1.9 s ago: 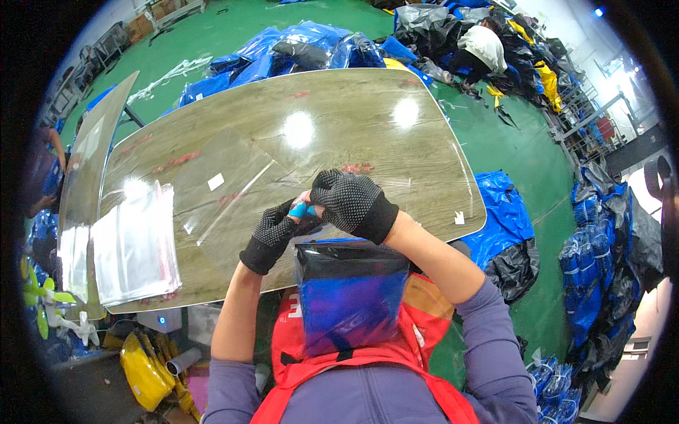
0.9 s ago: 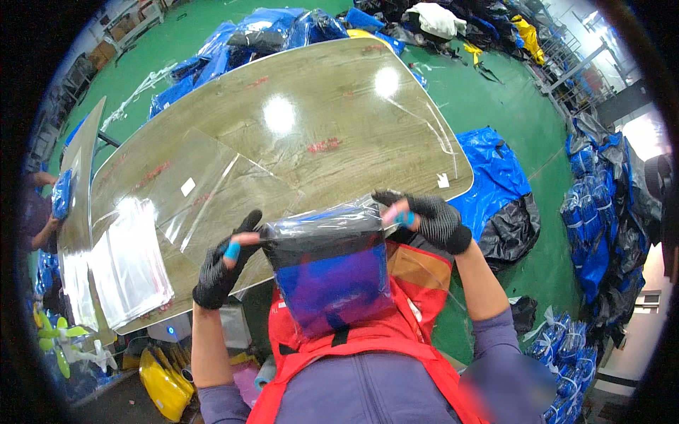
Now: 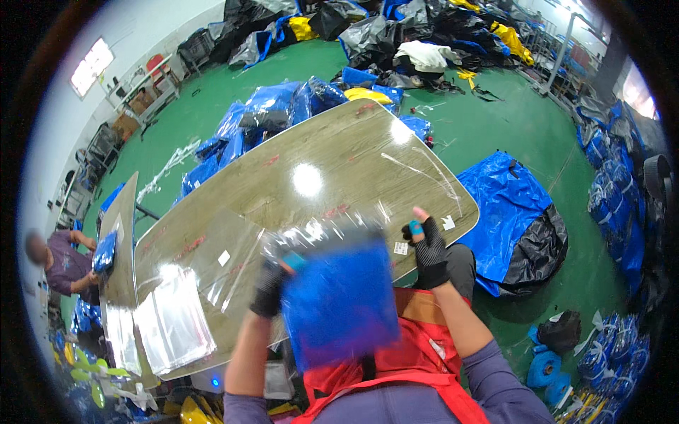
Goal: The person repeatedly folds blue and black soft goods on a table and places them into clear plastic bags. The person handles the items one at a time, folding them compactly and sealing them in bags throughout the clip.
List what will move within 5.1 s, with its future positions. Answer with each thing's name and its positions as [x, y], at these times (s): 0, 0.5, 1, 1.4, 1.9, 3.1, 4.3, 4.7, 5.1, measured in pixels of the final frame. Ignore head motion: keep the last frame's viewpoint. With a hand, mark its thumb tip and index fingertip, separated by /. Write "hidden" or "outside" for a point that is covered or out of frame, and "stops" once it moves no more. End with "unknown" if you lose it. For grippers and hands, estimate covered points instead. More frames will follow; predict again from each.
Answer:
blue and black tarp bag: [511, 223] [511, 223] [511, 223] [511, 223] [511, 223] [500, 223] [339, 278] [323, 272] [335, 274]
left hand: [285, 255]/[283, 243] [374, 273]/[387, 251] [385, 283]/[386, 266] [395, 277]/[399, 259] [409, 285]/[406, 275] [443, 202]/[437, 189] [194, 265]/[178, 255] [247, 288]/[236, 257] [344, 268]/[341, 238]
right hand: [413, 225]/[411, 212] [394, 246]/[398, 218] [403, 266]/[399, 238] [412, 256]/[395, 230] [415, 264]/[403, 235] [490, 244]/[491, 245] [461, 199]/[462, 194] [438, 204]/[451, 209] [456, 224]/[468, 213]

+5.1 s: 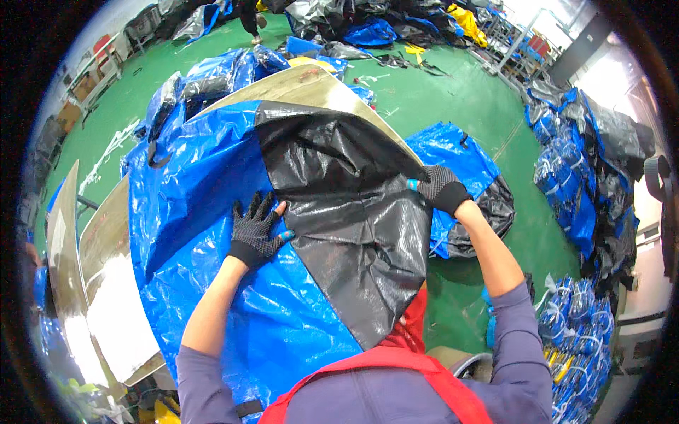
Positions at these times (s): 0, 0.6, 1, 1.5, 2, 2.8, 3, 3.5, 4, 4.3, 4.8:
blue and black tarp bag: [281, 238] [247, 230] [241, 216] [271, 234] [275, 258] [292, 258] [290, 246] [302, 242] [299, 230] [288, 241] [287, 253]
left hand: [289, 234]/[284, 202] [353, 250]/[353, 214] [354, 248]/[361, 219] [262, 212]/[257, 196] [92, 230]/[79, 221] [303, 234]/[293, 192] [334, 275]/[329, 265] [343, 198]/[338, 182] [241, 221]/[235, 186] [213, 249]/[203, 222] [222, 223]/[215, 190]
right hand: [405, 182]/[415, 172] [276, 101]/[296, 105] [272, 110]/[272, 105] [291, 200]/[273, 196] [318, 228]/[286, 225] [356, 188]/[351, 146] [371, 218]/[349, 164] [345, 209]/[341, 203] [332, 201]/[326, 166] [337, 197]/[325, 175] [347, 199]/[332, 171]

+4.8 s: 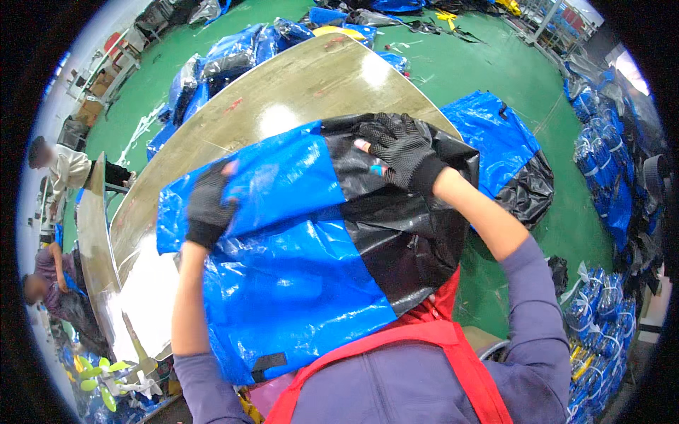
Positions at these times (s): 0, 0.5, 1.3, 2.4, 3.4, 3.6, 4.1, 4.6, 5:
blue and black tarp bag: [313, 233] [336, 220] [319, 212] [328, 192] [339, 189] [341, 195] [340, 199] [316, 201] [317, 192]
left hand: [249, 200]/[240, 167] [340, 201]/[334, 161] [262, 257]/[274, 238] [188, 263]/[181, 260] [350, 195]/[364, 168] [347, 219]/[367, 202] [277, 234]/[290, 218] [179, 280]/[178, 267] [184, 220]/[168, 209]
right hand: [380, 173]/[362, 143] [425, 266]/[415, 247] [379, 166]/[382, 165] [435, 158]/[462, 118] [411, 239]/[404, 209] [418, 205]/[418, 193] [393, 139]/[411, 141] [390, 135]/[406, 138] [398, 138]/[408, 145]

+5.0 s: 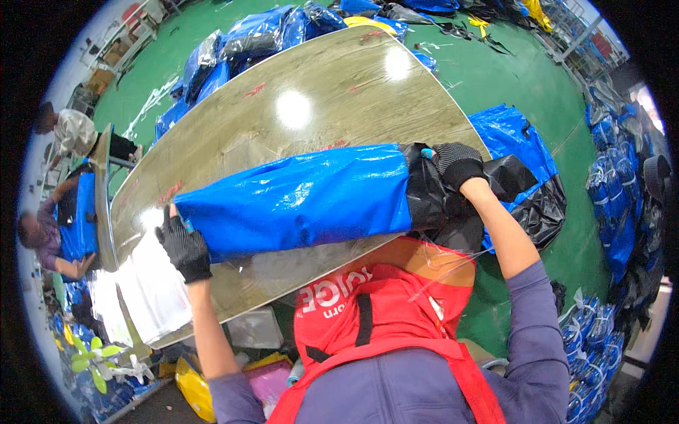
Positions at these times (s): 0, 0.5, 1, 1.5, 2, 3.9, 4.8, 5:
blue and black tarp bag: [339, 198] [346, 190] [359, 190] [371, 187] [318, 198] [309, 195] [364, 179] [359, 175]
left hand: [191, 212]/[174, 199] [309, 217]/[309, 177] [364, 205]/[365, 165] [419, 201]/[409, 156] [408, 201]/[407, 168] [191, 202]/[202, 194] [384, 203]/[384, 152] [380, 192]/[374, 148]
right hand: [429, 151]/[437, 158] [364, 197]/[357, 158] [380, 176]/[376, 140] [478, 186]/[498, 165] [369, 191]/[366, 153] [301, 209]/[295, 180] [336, 269]/[324, 244] [377, 189]/[373, 160]

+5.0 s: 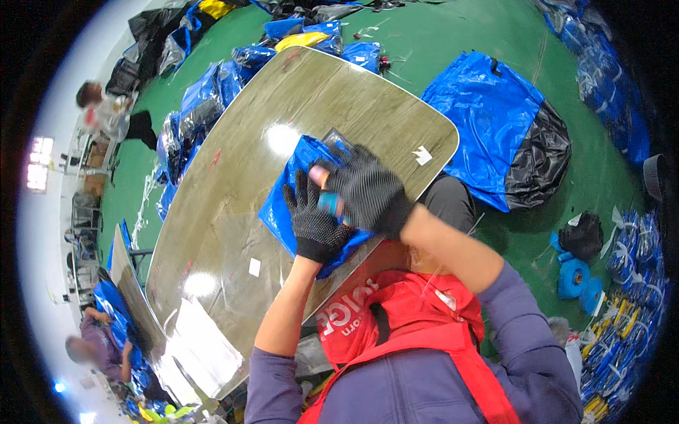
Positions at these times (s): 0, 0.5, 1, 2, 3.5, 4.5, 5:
blue and black tarp bag: [318, 204] [317, 196] [367, 216] [408, 254] [341, 323] [343, 321] [419, 269]
clear plastic bag with white label: [249, 263] [249, 263] [249, 263] [248, 282] [260, 280] [299, 211] [275, 242]
left hand: [350, 208]/[326, 170] [289, 212]/[278, 200] [379, 241]/[330, 202] [315, 265]/[297, 249] [303, 298]/[297, 288] [285, 273]/[280, 258] [307, 264]/[298, 259]
right hand: [335, 212]/[321, 187] [370, 219]/[348, 185] [405, 222]/[407, 199] [447, 247]/[442, 221] [360, 251]/[361, 249] [361, 299]/[356, 270] [446, 242]/[447, 209]

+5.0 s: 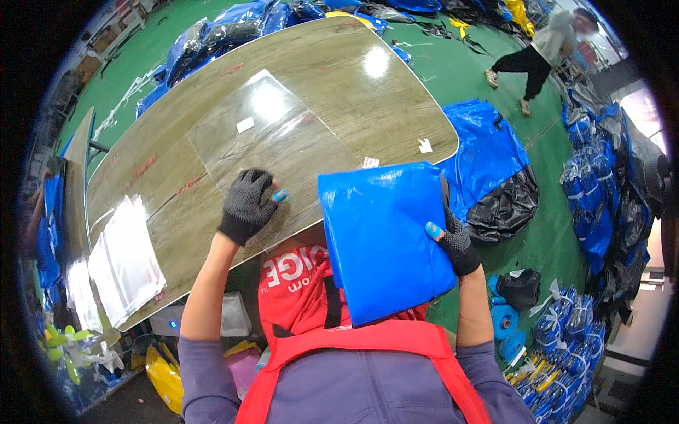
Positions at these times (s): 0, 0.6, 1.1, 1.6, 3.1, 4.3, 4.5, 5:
blue and black tarp bag: [387, 242] [375, 231] [317, 260] [307, 268] [336, 270] [327, 265] [324, 274] [315, 282]
clear plastic bag with white label: [271, 154] [266, 147] [269, 155] [271, 150] [316, 166] [326, 186] [311, 198] [301, 205]
left hand: [280, 198]/[272, 191] [293, 184]/[289, 179] [295, 202]/[290, 200] [282, 224]/[279, 206] [272, 262]/[277, 251] [304, 324]/[301, 305] [269, 270]/[277, 262] [273, 288]/[278, 276]
right hand: [424, 222]/[429, 199] [405, 212]/[407, 194] [352, 237]/[358, 216] [335, 192]/[334, 199] [377, 257]/[370, 246] [367, 309]/[371, 268] [369, 315]/[371, 275] [354, 287]/[355, 253]

